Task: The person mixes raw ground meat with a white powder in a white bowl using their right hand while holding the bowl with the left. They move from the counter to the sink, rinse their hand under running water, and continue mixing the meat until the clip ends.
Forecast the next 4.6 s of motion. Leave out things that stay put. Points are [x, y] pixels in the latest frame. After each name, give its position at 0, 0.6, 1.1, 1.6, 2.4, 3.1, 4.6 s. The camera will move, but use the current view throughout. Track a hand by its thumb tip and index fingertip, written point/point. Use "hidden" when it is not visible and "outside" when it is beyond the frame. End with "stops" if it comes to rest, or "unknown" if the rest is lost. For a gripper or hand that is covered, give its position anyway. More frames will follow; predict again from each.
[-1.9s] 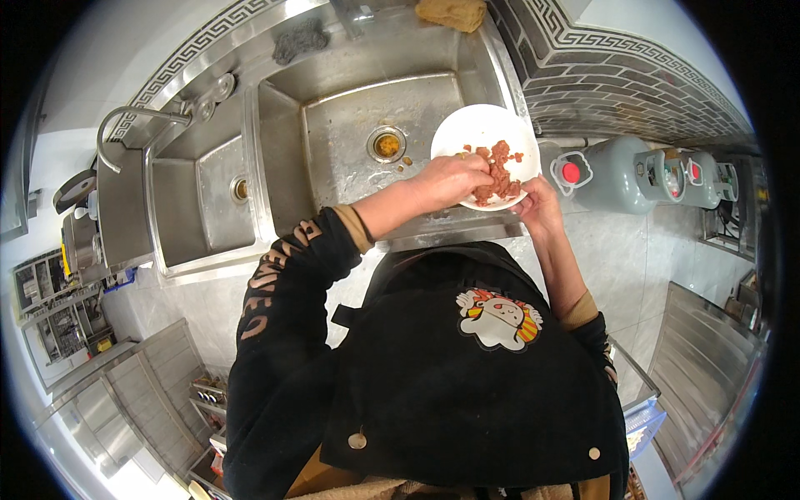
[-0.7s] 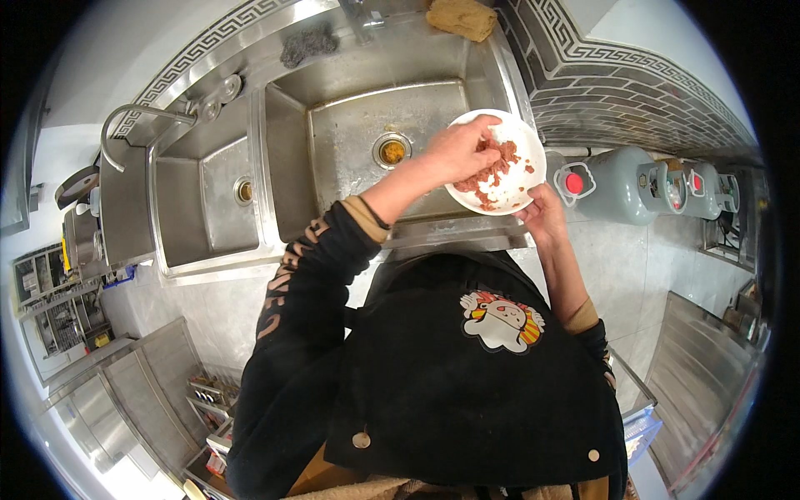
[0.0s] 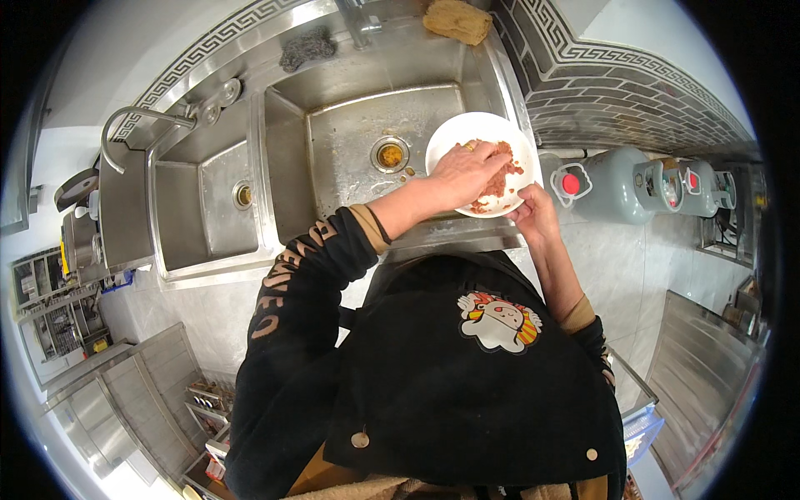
raw ground meat: [494, 172] [485, 173] [485, 172] [483, 174] [486, 175] [471, 178] [493, 159]
left hand: [492, 180]/[501, 160] [399, 75]/[406, 78] [399, 35]/[404, 40] [483, 174]/[494, 160] [509, 181]/[517, 171] [491, 150]/[478, 147] [493, 181]/[499, 141]

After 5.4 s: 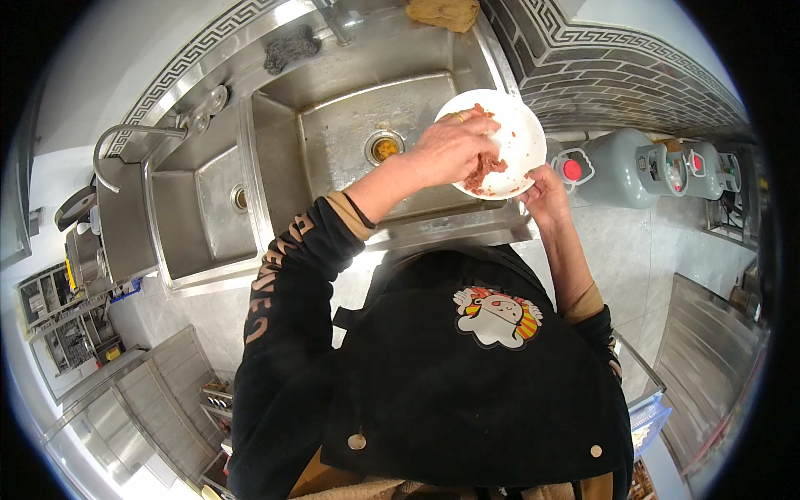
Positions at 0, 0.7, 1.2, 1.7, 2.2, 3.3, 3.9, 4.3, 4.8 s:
raw ground meat: [480, 159] [483, 155] [475, 134] [472, 151] [474, 168] [500, 164] [490, 150] [505, 143] [494, 164]
left hand: [486, 163]/[498, 157] [482, 171]/[495, 145] [469, 125]/[472, 102] [499, 189]/[512, 193] [481, 124]/[484, 117] [488, 174]/[494, 176] [487, 160]/[494, 132] [510, 174]/[522, 167] [499, 169]/[491, 145]

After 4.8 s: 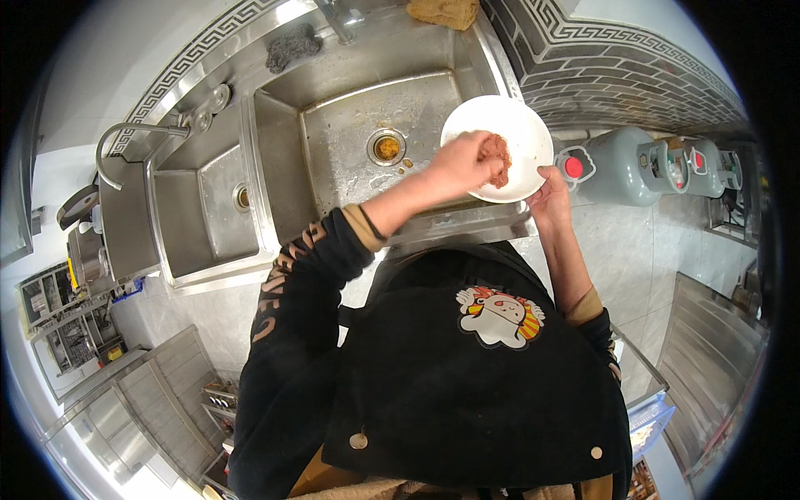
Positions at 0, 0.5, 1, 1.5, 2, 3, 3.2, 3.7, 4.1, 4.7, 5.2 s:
raw ground meat: [495, 160] [499, 158] [495, 155] [483, 168] [497, 148] [466, 150] [466, 158] [483, 162] [483, 139] [475, 143] [485, 141]
left hand: [500, 165]/[492, 141] [497, 160]/[500, 149] [493, 182]/[491, 141] [479, 189]/[490, 178] [491, 138]/[500, 130] [439, 140]/[436, 139] [463, 132]/[460, 129] [495, 176]/[494, 167] [472, 154]/[475, 136] [350, 30]/[355, 32] [484, 159]/[498, 140]

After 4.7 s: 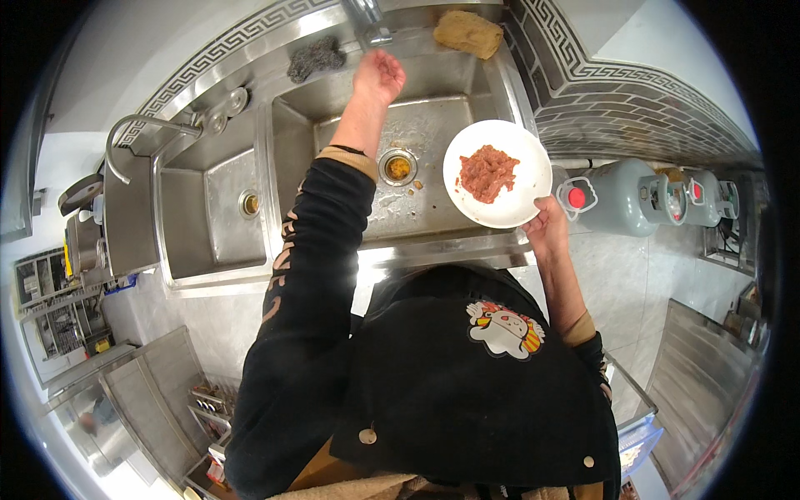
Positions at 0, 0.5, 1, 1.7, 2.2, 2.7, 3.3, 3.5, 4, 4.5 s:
raw ground meat: [488, 172] [499, 172] [494, 177] [489, 173] [498, 157] [503, 176] [508, 189] [504, 187] [500, 183] [477, 199]
left hand: [376, 48]/[381, 52] [497, 190]/[511, 172] [499, 182]/[508, 166] [484, 192]/[490, 165] [505, 207]/[517, 192] [500, 188]/[513, 173] [511, 184]/[517, 160] [513, 163]/[509, 143] [508, 187]/[515, 181] [515, 165]/[511, 157]

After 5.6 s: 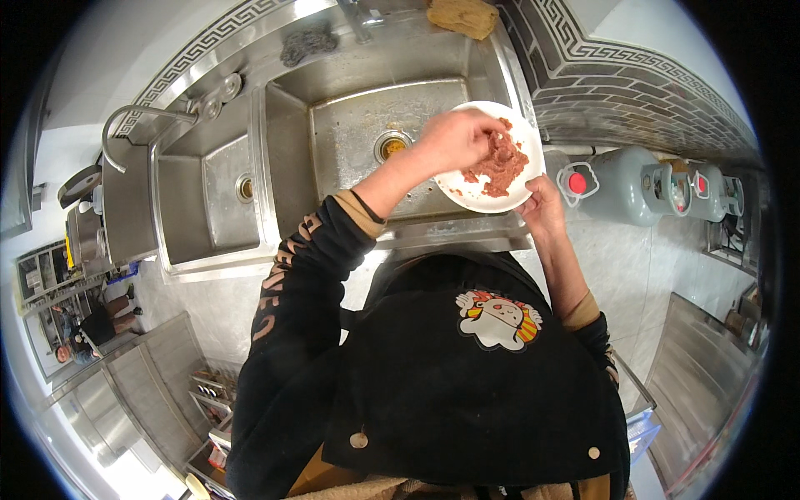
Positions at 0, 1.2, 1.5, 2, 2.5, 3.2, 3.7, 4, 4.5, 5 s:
white bowl: [486, 157] [484, 161] [487, 160] [494, 159] [482, 162] [489, 162] [493, 163] [492, 153] [491, 155] [540, 155]
raw ground meat: [498, 162] [494, 169] [475, 153] [483, 169] [511, 169] [505, 170] [487, 149] [494, 159] [504, 160] [538, 155]
left hand: [484, 148]/[495, 124] [511, 174]/[512, 159] [495, 196]/[507, 187] [482, 169]/[473, 149] [500, 196]/[506, 188] [500, 200]/[515, 188] [495, 154]/[489, 136] [500, 180]/[504, 142] [499, 182]/[513, 142] [444, 175]/[446, 174]
right hand: [529, 181]/[521, 167] [527, 186]/[516, 169] [531, 187]/[521, 169] [532, 186]/[523, 169] [524, 187]/[516, 171] [532, 190]/[522, 169] [532, 188]/[521, 174] [528, 181]/[519, 166] [531, 184]/[522, 164] [574, 200]/[572, 189]

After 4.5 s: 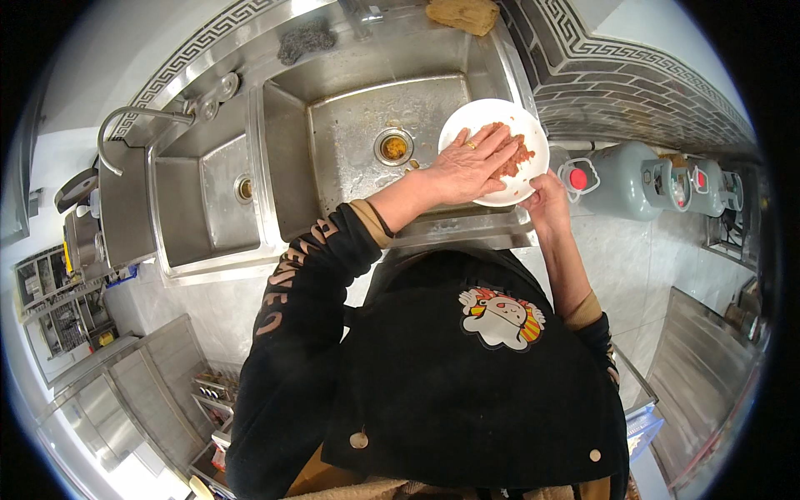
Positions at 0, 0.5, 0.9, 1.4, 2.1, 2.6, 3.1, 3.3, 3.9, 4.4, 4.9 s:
white bowl: [494, 152] [543, 152] [554, 184] [531, 168] [502, 154] [497, 154] [486, 159] [482, 164] [490, 157] [486, 159] [505, 162]
raw ground meat: [508, 157] [541, 152] [550, 183] [529, 168] [499, 154] [499, 152] [500, 162] [497, 161] [489, 155] [501, 166] [508, 165]
small scrap of raw meat: hidden [455, 182] [457, 182] [438, 117] hidden hidden hidden hidden hidden hidden hidden
left hand: [502, 180]/[516, 139] [445, 172]/[447, 171] [454, 188]/[456, 186] [461, 123]/[462, 120] [382, 48]/[390, 55] [484, 142]/[490, 122] [498, 176]/[511, 163] [499, 182]/[506, 174] [464, 164]/[461, 146] [492, 166]/[502, 155] [376, 61]/[379, 61]
right hand: [534, 181]/[525, 161] [577, 197]/[574, 186] [580, 225]/[579, 213] [563, 202]/[557, 187] [542, 183]/[534, 164] [537, 184]/[530, 164] [529, 186]/[519, 167] [525, 189]/[515, 169] [530, 185]/[520, 165] [526, 187]/[517, 167] [541, 194]/[535, 177]

